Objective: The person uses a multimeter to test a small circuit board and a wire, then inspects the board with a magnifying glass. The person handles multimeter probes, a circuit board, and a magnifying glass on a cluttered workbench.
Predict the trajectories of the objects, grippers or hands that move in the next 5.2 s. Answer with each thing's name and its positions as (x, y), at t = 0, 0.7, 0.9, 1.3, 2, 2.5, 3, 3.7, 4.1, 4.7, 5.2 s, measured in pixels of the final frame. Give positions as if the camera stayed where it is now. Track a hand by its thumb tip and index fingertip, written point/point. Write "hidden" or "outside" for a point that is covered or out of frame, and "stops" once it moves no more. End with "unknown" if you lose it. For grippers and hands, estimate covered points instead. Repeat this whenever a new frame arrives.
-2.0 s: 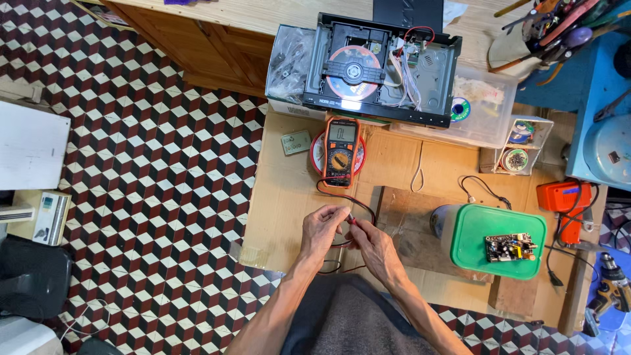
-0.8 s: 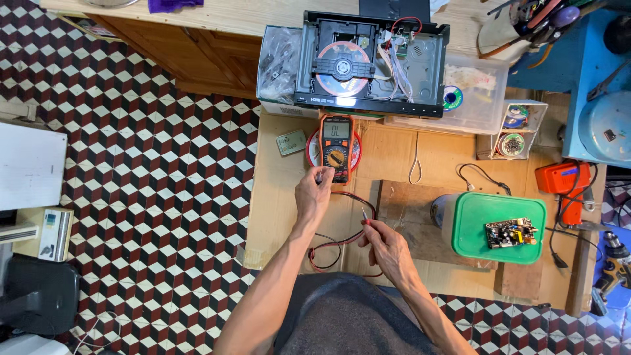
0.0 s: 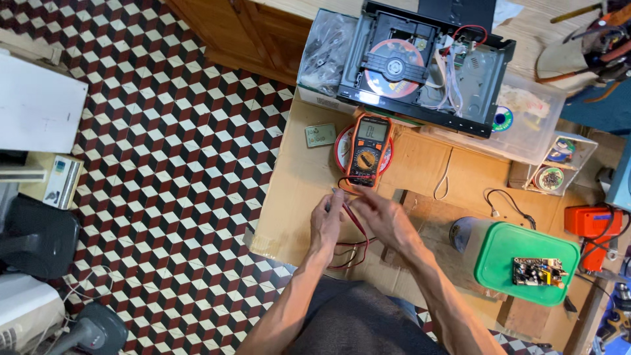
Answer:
red multimeter probe with lead: (348, 210) (344, 186) (338, 186) (340, 195) (367, 225) (461, 269) (419, 232) (387, 189) (389, 193) stops
black multimeter probe with lead: (329, 205) (341, 190) (336, 191) (338, 201) (359, 233) (339, 236) (318, 197) (344, 170) (346, 171) (345, 173) hidden
left hand: (340, 193)/(348, 205) (358, 181)/(347, 188) (353, 180)/(342, 190) (344, 190)/(345, 196) (373, 229)/(370, 223) (334, 224)/(334, 206) (337, 192)/(333, 188) (366, 174)/(353, 181) (368, 174)/(353, 181) (367, 176)/(353, 186) (373, 188)/(372, 183)
right hand: (363, 204)/(364, 187) (374, 158)/(371, 151) (378, 156)/(369, 150) (379, 156)/(369, 153) (381, 238)/(372, 226) (456, 274)/(449, 265) (407, 230)/(402, 233) (378, 182)/(376, 188) (378, 189)/(380, 182) (376, 193)/(375, 186) (388, 189)/(378, 192)

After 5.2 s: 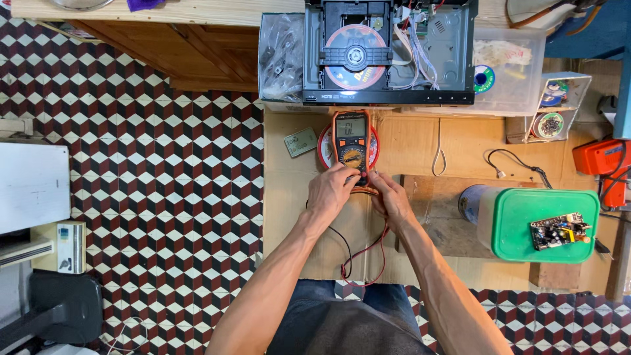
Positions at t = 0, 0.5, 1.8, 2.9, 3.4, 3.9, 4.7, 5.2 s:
red multimeter probe with lead: (376, 180) (383, 179) (378, 180) (376, 186) (384, 206) (368, 234) (370, 228) (400, 207)
black multimeter probe with lead: hidden hidden hidden hidden (347, 200) (354, 226) (354, 231) (350, 173)
left hand: (357, 178)/(355, 172) (353, 174)/(364, 168) (359, 178)/(362, 168) (350, 181)/(361, 170) (353, 197)/(353, 181) (361, 233)/(351, 202) (364, 237)/(352, 213) (357, 175)/(352, 166)
right hand: (374, 172)/(366, 177) (374, 178)/(370, 177) (367, 175)/(365, 176) (362, 183)/(360, 180) (384, 208)/(372, 195) (371, 235)/(357, 220) (377, 231)/(366, 219) (394, 208)/(391, 211)

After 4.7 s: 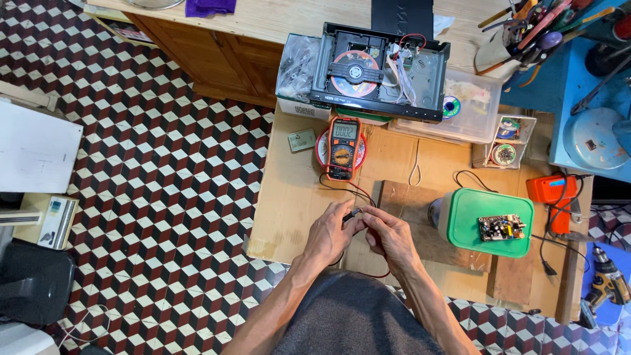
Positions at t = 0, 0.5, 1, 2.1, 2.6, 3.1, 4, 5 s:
red multimeter probe with lead: (363, 216) (390, 214) (388, 209) (377, 188) (374, 188) (390, 191) (403, 201) (403, 201)
black multimeter probe with lead: (349, 216) (350, 173) hidden hidden hidden (323, 169) (388, 208) (380, 204)
left hand: (357, 221)/(349, 201) (355, 176)/(353, 169) (359, 176)/(356, 170) (356, 172)/(334, 172) (357, 169)/(334, 170) (344, 170)/(327, 173) (410, 214)/(412, 208) (392, 199)/(392, 203)
right hand: (369, 216)/(360, 209) (384, 207)/(381, 212) (380, 201)/(378, 209) (365, 182)/(360, 171) (362, 180)/(358, 172) (374, 194)/(375, 185) (408, 223)/(416, 216) (384, 241)/(389, 219)

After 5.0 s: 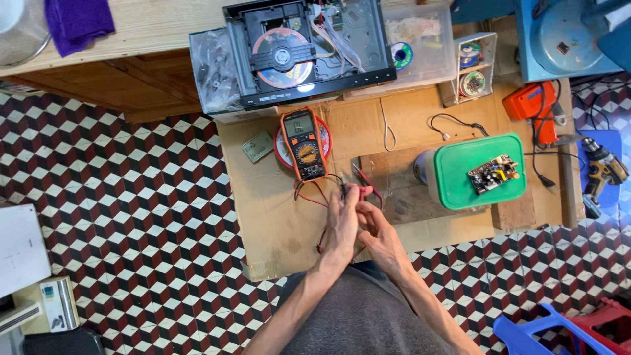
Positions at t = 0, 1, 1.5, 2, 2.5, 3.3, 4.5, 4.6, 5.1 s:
black multimeter probe with lead: (344, 194) (308, 210) (394, 166) (563, 224) (555, 156) (545, 140) (545, 144) stops
looped gray wire: (387, 130) (385, 114) (447, 224) outside outside outside outside stops
left hand: (354, 186)/(357, 187) (319, 203)/(308, 202) (428, 152)/(408, 145) (601, 159)/(586, 161) (559, 113)/(562, 123) (546, 104)/(551, 113) (550, 108)/(551, 110) stops
right hand: (359, 232)/(358, 206) (387, 123)/(391, 124) (453, 211)/(434, 200) outside outside (621, 106)/(621, 102) (616, 109)/(617, 107) stops

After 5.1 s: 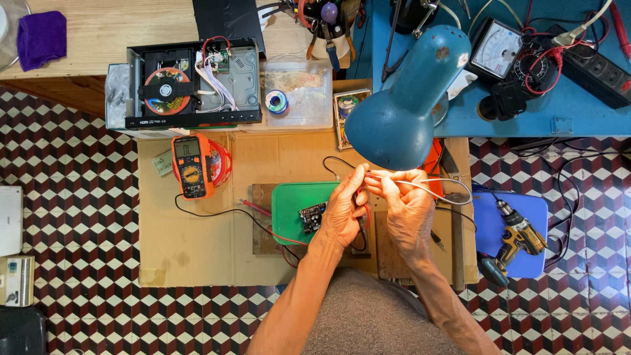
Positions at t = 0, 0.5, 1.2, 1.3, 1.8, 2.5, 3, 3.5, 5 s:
black multimeter probe with lead: (356, 200) (354, 202) (351, 207) (350, 208) (344, 221) hidden hidden hidden hidden
looped gray wire: (436, 189) (437, 190) (435, 193) (435, 196) (427, 194) (420, 197) (419, 203) (424, 202) (451, 209)
left hand: (358, 170)/(367, 169) (356, 170)/(365, 168) (358, 173)/(362, 175) (358, 173)/(363, 175) (355, 175)/(360, 176) (353, 170)/(363, 190) (355, 167)/(364, 189) (358, 169)/(367, 189) (372, 160)/(373, 188)
right hand: (388, 177)/(394, 177) (387, 177)/(393, 176) (384, 182)/(390, 179) (383, 184)/(387, 180) (378, 186)/(379, 182) (379, 190)/(375, 183) (379, 194)/(374, 185) (382, 192)/(376, 184) (409, 191)/(403, 183)

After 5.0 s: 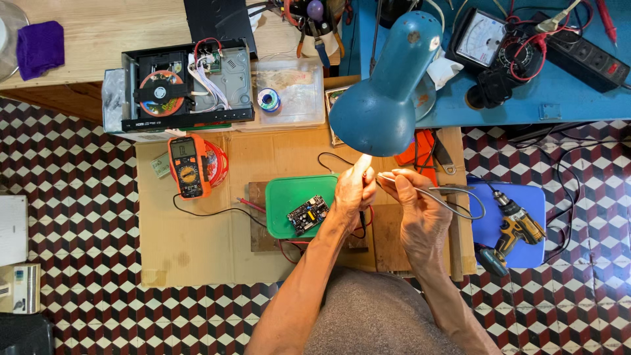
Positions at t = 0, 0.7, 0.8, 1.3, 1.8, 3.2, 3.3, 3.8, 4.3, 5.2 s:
black multimeter probe with lead: hidden hidden hidden (362, 221) (363, 220) (357, 226) (357, 226) (356, 227) (348, 231) (347, 231)
looped gray wire: (444, 199) (436, 202) (436, 202) (425, 209) (432, 212) (437, 209) (437, 209) (439, 207) (433, 209) (430, 209)
left hand: (366, 154)/(367, 181) (365, 153)/(372, 180) (365, 154)/(372, 180) (365, 157)/(370, 183) (366, 159)/(371, 183) (366, 164)/(370, 189) (365, 164)/(371, 184) (368, 167)/(372, 188) (368, 188)/(373, 175) (364, 169)/(370, 191)
right hand: (401, 182)/(395, 174) (386, 188)/(384, 178) (385, 188)/(383, 178) (381, 191)/(378, 182) (387, 192)/(386, 183) (390, 195)/(387, 185) (391, 194)/(390, 185) (392, 192)/(388, 183) (387, 195)/(385, 186) (383, 197)/(381, 188)

